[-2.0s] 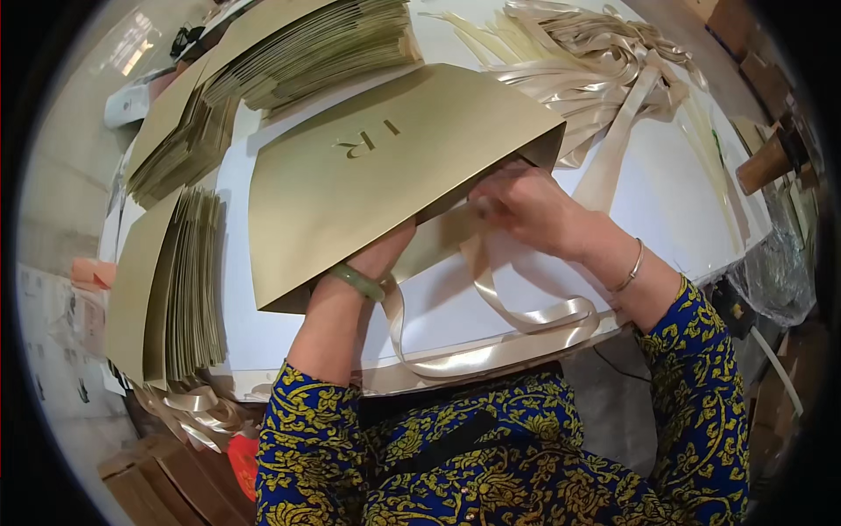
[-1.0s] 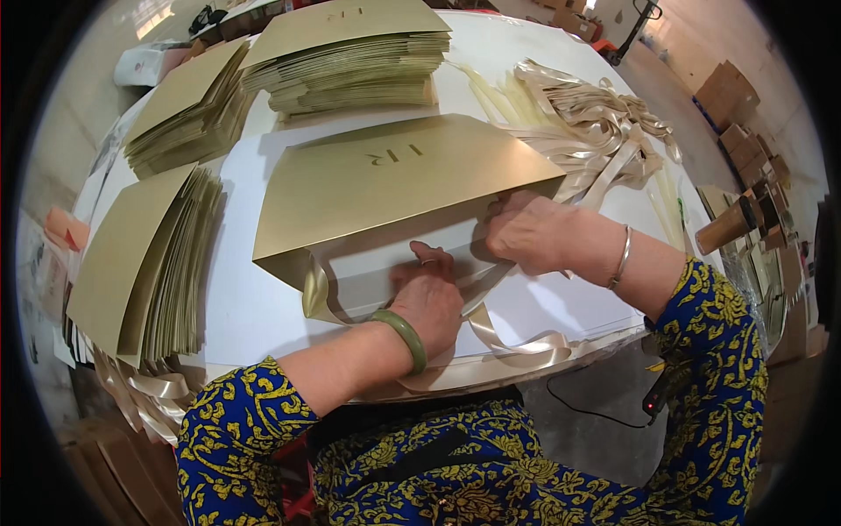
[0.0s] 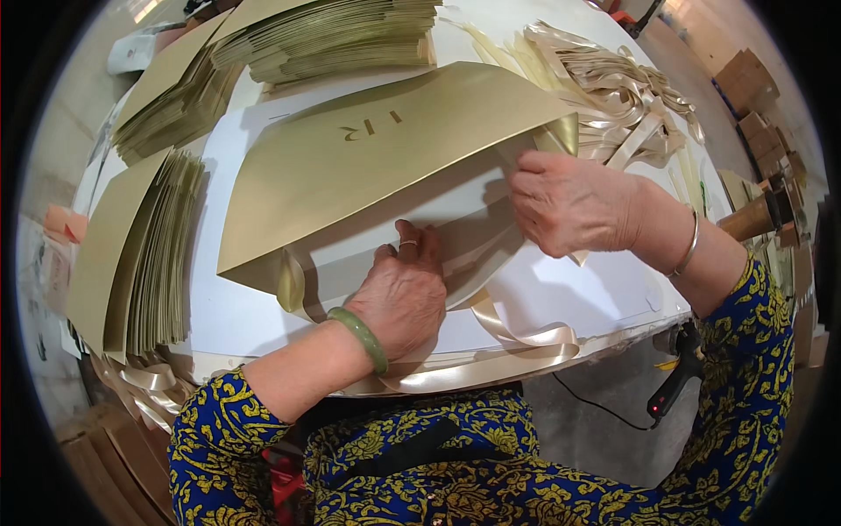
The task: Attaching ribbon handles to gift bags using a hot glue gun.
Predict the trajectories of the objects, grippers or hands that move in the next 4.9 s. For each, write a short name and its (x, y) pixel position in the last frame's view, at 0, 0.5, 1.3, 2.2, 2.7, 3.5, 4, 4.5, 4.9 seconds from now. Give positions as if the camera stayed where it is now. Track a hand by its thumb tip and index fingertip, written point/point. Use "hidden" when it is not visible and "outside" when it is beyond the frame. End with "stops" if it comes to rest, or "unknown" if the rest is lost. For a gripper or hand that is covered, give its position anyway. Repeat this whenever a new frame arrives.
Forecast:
gold paper gift bag: (384, 171) (400, 172) (395, 175) (390, 180) (392, 176) (395, 183) (394, 183) (397, 179) (402, 174)
champagne satin ribbon: (513, 363) (497, 365) (492, 368) (449, 375) (452, 373) (438, 374) stops
left hand: (420, 296)/(407, 271) (429, 304)/(419, 275) (433, 298)/(424, 258) (353, 336)/(368, 312) (369, 299)/(371, 288) (360, 290)/(361, 288) (354, 315)/(367, 303) (367, 311)/(373, 299) (450, 280)/(470, 259)
right hand: (543, 219)/(553, 213) (488, 281)/(488, 274) (506, 304)/(498, 287) (509, 317)/(503, 291) (504, 312)/(501, 295) (505, 321)/(493, 292) (499, 320)/(496, 296) (502, 327)/(500, 298) (495, 327)/(491, 294)

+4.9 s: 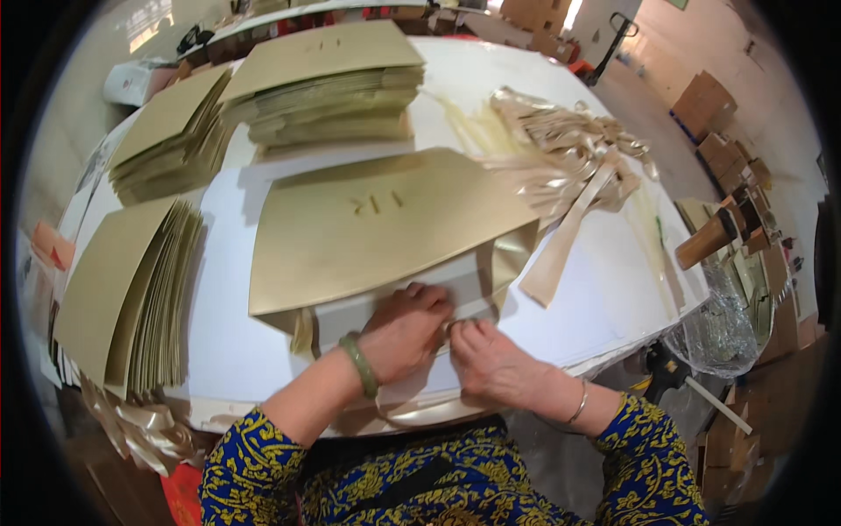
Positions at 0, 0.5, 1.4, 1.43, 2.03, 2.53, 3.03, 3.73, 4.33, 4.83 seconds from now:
gold paper gift bag: (388, 239) (392, 242) (390, 238) (390, 237) (386, 231) (388, 230) (388, 233) (378, 248) (370, 247) (371, 248)
champagne satin ribbon: (431, 412) (471, 398) (474, 398) (475, 398) (474, 395) (466, 398) (469, 400) (445, 412) (410, 414) (414, 418)
black and yellow hot glue gun: (664, 371) (664, 371) (686, 373) (692, 374) (564, 382) (520, 365) (537, 372) (541, 377) (445, 381) (458, 388)
left hand: (433, 331)/(449, 312) (441, 347)/(451, 314) (444, 323)/(455, 314) (444, 323)/(454, 314) (445, 313)/(444, 316) (448, 316)/(450, 316) (447, 331)/(457, 315) (348, 378)/(355, 362) (347, 387)/(351, 372) (352, 375)/(360, 346)
right hand: (476, 370)/(469, 341) (621, 387)/(610, 364) (668, 405)/(674, 395) (674, 407)/(682, 396) (580, 442)/(557, 385) (537, 422)/(519, 378) (549, 433)/(531, 393) (548, 438)/(532, 391) (471, 447)/(454, 396) (482, 453)/(467, 409)

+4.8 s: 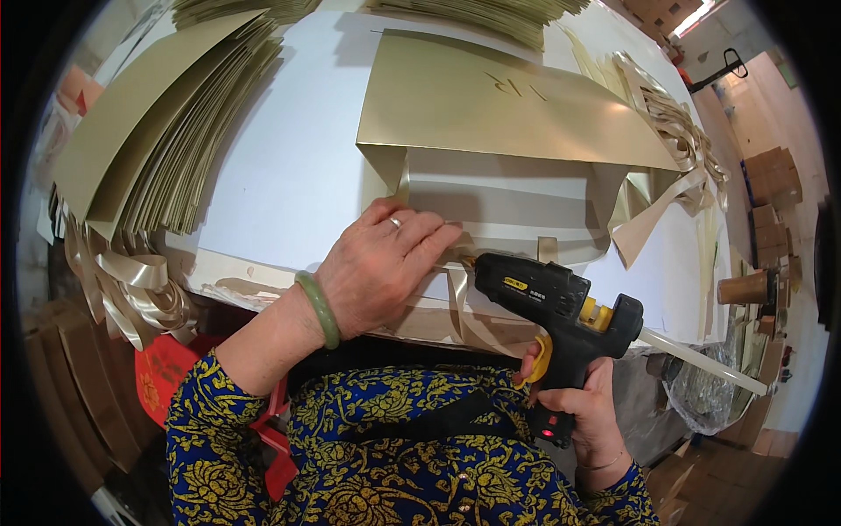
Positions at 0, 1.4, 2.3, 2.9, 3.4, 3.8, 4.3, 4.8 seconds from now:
gold paper gift bag: (506, 126) (498, 139) (504, 146) (505, 139) (504, 141) (510, 154) (511, 162) (498, 160)
champagne satin ribbon: (484, 337) (480, 358) (527, 369) (476, 357) (525, 371) (523, 370) (524, 365) (517, 363)
black and yellow hot glue gun: (562, 316) (528, 258) (620, 295) (520, 276) (619, 295) (601, 297) (710, 371) (675, 379)
left hand: (423, 265)/(452, 232) (431, 308)/(453, 279) (426, 303)/(451, 277) (426, 308)/(452, 278) (425, 309)/(450, 279) (426, 304)/(448, 282) (393, 289)/(427, 277) (392, 295)/(419, 288)
right hand: (540, 398)/(534, 343) (520, 353)/(505, 297) (591, 357)/(599, 327) (501, 373)/(491, 324) (593, 351)/(601, 326) (569, 364)/(575, 319) (678, 412)/(685, 381) (656, 400)/(655, 391)

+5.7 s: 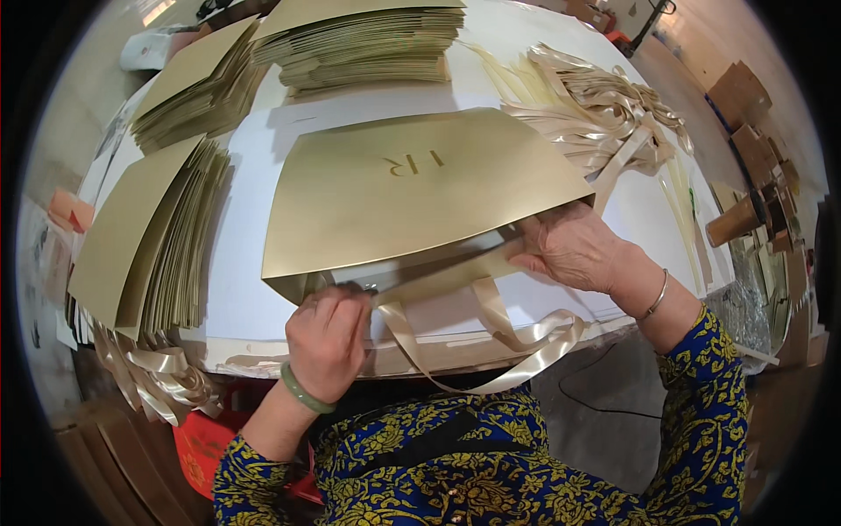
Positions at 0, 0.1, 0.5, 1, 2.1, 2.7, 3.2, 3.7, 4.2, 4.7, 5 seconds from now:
champagne satin ribbon: (506, 379) (509, 374) (491, 362) (473, 330) (483, 341) (496, 376) (487, 356) (444, 353) (439, 362) (457, 357) (478, 351)
left hand: (362, 307)/(365, 303) (358, 299)/(361, 285) (379, 269)/(380, 247) (366, 270)/(358, 253) (388, 259)/(393, 238) (389, 262)/(389, 248) (390, 244)/(392, 231) (393, 303)/(396, 275) (387, 323)/(394, 292) (393, 312)/(399, 281) (432, 292)/(429, 286)
right hand: (523, 261)/(513, 211) (518, 265)/(515, 217) (478, 244)/(481, 217) unknown

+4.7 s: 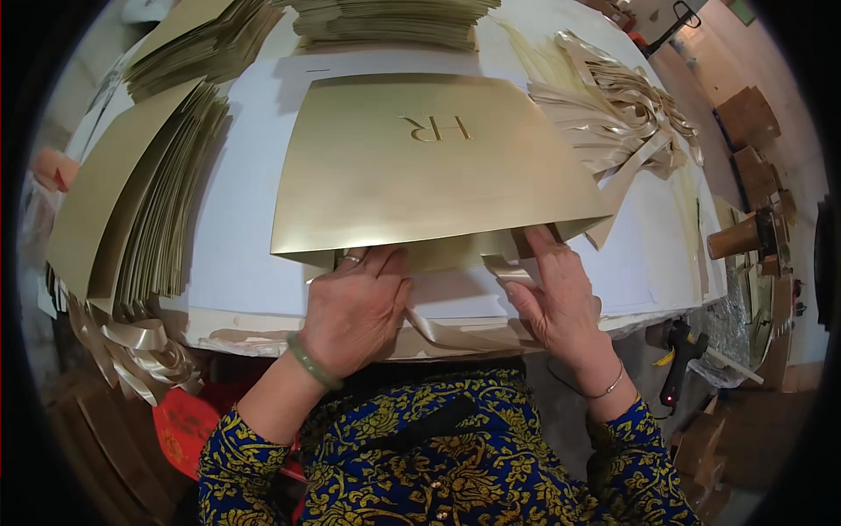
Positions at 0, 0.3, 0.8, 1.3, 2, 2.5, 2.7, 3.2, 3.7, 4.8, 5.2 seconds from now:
gold paper gift bag: (431, 171) (427, 171) (428, 170) (430, 166) (192, 28) (409, 193) (386, 180) (384, 165) stops
champagne satin ribbon: (467, 342) (484, 335) (486, 350) (497, 357) (71, 282) (443, 164) (387, 122) (373, 112) (370, 102) (450, 107) (452, 108)
left hand: (401, 287)/(410, 254) (442, 269)/(439, 262) (457, 228)/(452, 220) (461, 242)/(462, 216) (299, 182)/(306, 100) (439, 296)/(446, 248) (380, 256)/(388, 227) (309, 235)/(312, 202) (356, 242)/(359, 214) (379, 268)/(377, 214) (374, 269)/(362, 215)
right hand: (512, 285)/(532, 227) (506, 301)/(522, 302) (506, 301)/(514, 313) (543, 311)/(546, 313) (545, 326)/(547, 322) (462, 293)/(450, 261) (464, 251)/(457, 224) (508, 210)/(507, 184) (473, 247)/(459, 212) (562, 92)/(554, 92) (575, 227)/(580, 215)

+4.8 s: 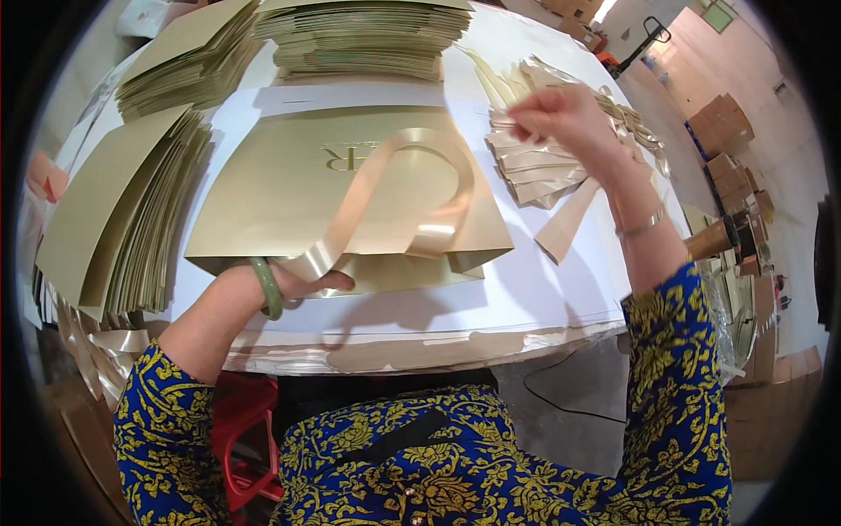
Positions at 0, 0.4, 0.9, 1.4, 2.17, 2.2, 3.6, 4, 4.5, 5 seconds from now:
gold paper gift bag: (352, 195) (350, 193) (352, 195) (353, 194) (363, 182) (363, 178) (381, 175) stops
champagne satin ribbon: (414, 137) (416, 138) (419, 137) (420, 136) (425, 99) (425, 93) (418, 95) stops
champagne satin ribbon: hidden (591, 189) (585, 197) (571, 220) (528, 279) (526, 279) (502, 280) stops
left hand: (349, 290)/(347, 239) (345, 290)/(333, 240) (341, 288)/(334, 238) (338, 294)/(329, 247) (366, 242)/(352, 249) (367, 237)/(353, 248) (402, 221)/(387, 238) (398, 225)/(384, 243) (402, 230)/(384, 250) (405, 226)/(379, 243)
right hand: (516, 117)/(510, 118) (538, 244)/(542, 233) (552, 239)/(550, 234) (525, 277)/(527, 272) (407, 304)/(403, 310) (397, 307)/(392, 312) (377, 270)/(373, 286) (378, 267)/(375, 289) (375, 265)/(371, 283) (378, 269)/(370, 283)

